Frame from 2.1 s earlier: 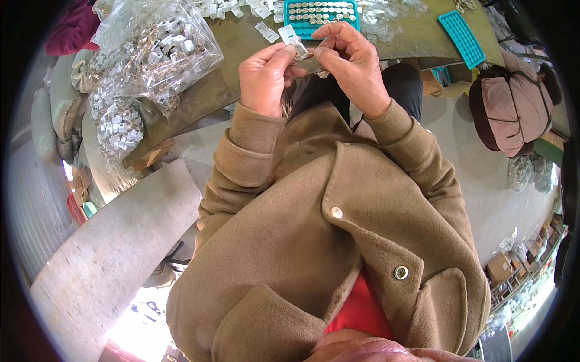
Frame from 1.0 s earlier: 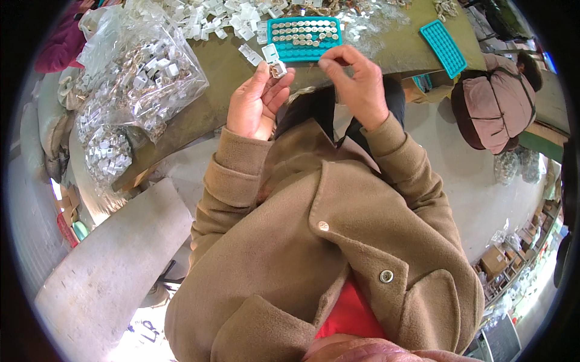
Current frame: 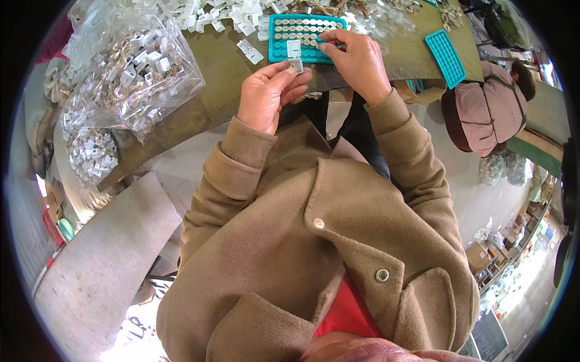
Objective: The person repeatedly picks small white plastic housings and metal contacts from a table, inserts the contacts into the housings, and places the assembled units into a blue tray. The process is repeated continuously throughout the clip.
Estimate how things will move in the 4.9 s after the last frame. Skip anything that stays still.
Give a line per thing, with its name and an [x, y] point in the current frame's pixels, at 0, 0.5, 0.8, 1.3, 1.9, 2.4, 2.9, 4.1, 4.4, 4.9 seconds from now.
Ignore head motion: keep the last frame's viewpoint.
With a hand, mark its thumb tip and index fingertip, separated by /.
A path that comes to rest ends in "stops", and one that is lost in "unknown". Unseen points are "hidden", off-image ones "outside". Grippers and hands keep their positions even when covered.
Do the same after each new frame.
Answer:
small white hinged plastic housing with LED string: [295, 57] [293, 55] [295, 56] [293, 55] [286, 56] [298, 60] [301, 69] [304, 74] [311, 81] [320, 103]
left hand: [289, 68]/[295, 62] [289, 67]/[295, 61] [294, 70]/[298, 60] [286, 67]/[292, 62] [282, 65]/[289, 63] [297, 73]/[300, 66] [300, 78]/[300, 64] [288, 70]/[302, 72] [293, 75]/[304, 83] [317, 105]/[327, 104]
right hand: [326, 45]/[324, 40] [317, 52]/[321, 47] [304, 64]/[307, 59] [309, 65]/[305, 61] [312, 47]/[314, 39] [309, 64]/[305, 58] [312, 70]/[311, 58] [311, 87]/[298, 64] [314, 88]/[308, 73] [349, 102]/[352, 89]

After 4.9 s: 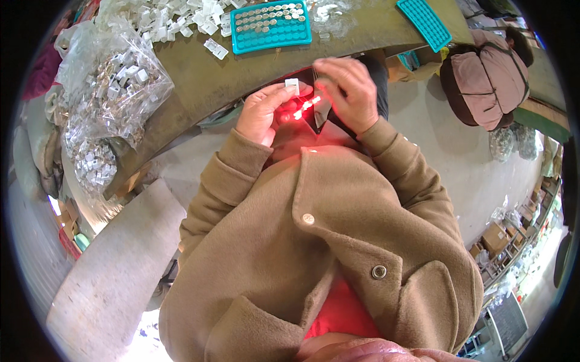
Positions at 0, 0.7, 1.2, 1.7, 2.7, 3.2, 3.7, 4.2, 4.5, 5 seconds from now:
small white hinged plastic housing with LED string: [292, 86] [280, 78] [282, 80] [278, 68] [275, 65] [271, 61] [269, 54] [262, 41] [258, 43] [245, 59]
left hand: [288, 88]/[300, 86] [277, 79]/[290, 77] [276, 82]/[290, 79] [263, 68]/[282, 70] [271, 66]/[280, 72] [263, 58]/[273, 65] [259, 50]/[271, 55] [262, 42]/[268, 51] [248, 40]/[262, 45] [245, 43]/[253, 46]
right hand: [321, 80]/[320, 66] [303, 67]/[311, 51] [302, 72]/[305, 55] [301, 60]/[298, 57] [285, 63]/[281, 61] [282, 59]/[281, 56] [278, 45]/[277, 44] [276, 37]/[270, 33] outside outside

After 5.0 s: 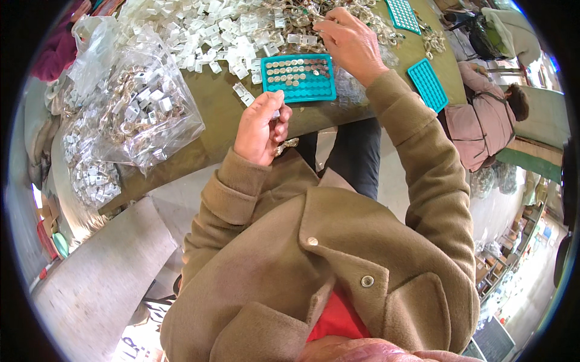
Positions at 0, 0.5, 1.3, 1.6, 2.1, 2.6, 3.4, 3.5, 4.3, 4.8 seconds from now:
small white hinged plastic housing with LED string: [275, 113] [249, 96] [262, 119] [267, 128] [267, 133] [261, 135] [252, 139] [253, 141] hidden hidden
small white hinged plastic housing: [244, 94] [244, 94] [244, 94] [244, 94] [244, 94] [243, 93] [279, 112] [281, 110] [287, 105] [284, 101]
coiled LED wire with green circuit board: [316, 18] [271, 71] [286, 131] [298, 105] [304, 113] [295, 123] [297, 123] [298, 124] [301, 137] [292, 135]
left hand: [278, 98]/[284, 102] [269, 82]/[271, 68] [287, 115]/[289, 114] [292, 115]/[289, 111] [297, 125]/[296, 122] [239, 85]/[223, 88] [264, 112]/[267, 104] [266, 113]/[269, 105] [278, 115]/[280, 99] [279, 113]/[277, 95]
right hand: [324, 33]/[316, 27] [289, 78]/[280, 67] [313, 110]/[296, 101] [303, 111]/[300, 110] [311, 113]/[311, 110] [297, 125]/[298, 123] [295, 115]/[296, 114] [296, 114]/[297, 113] [298, 113]/[296, 115] [290, 114]/[289, 115]

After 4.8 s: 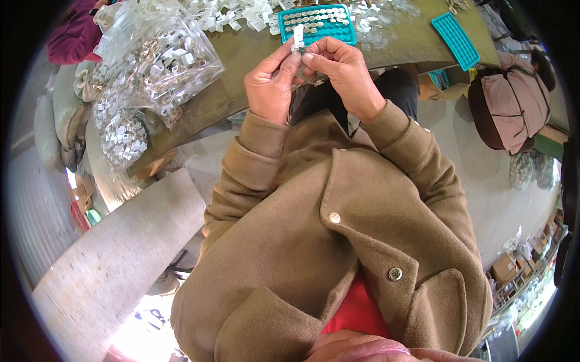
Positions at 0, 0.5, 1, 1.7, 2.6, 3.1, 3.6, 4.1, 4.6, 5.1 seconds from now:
small white hinged plastic housing with LED string: hidden hidden [279, 89] [270, 85] [281, 78] [281, 79] [281, 79] [281, 80] [282, 78] hidden
small white hinged plastic housing: [298, 42] [294, 49] [287, 52] [277, 44] [284, 40] [291, 39] stops
coiled LED wire with green circuit board: [312, 77] [309, 76] [307, 71] [297, 73] [310, 68] [311, 70] [311, 70] [310, 70] [311, 66] [309, 73]
left hand: [296, 56]/[294, 41] [296, 55]/[297, 52] [284, 55]/[293, 53] [276, 53]/[283, 51] [287, 52]/[294, 48] [295, 53]/[300, 46] [295, 58]/[299, 48] [292, 54]/[297, 45] [291, 53]/[294, 44] [291, 54]/[296, 49]
right hand: [307, 55]/[306, 57] [307, 64]/[306, 60] [313, 62]/[317, 57] [328, 33]/[328, 31] [314, 35]/[311, 31] [302, 48]/[303, 41] [304, 52]/[303, 48] [304, 47]/[303, 43] [305, 39]/[303, 32] [308, 50]/[302, 45]

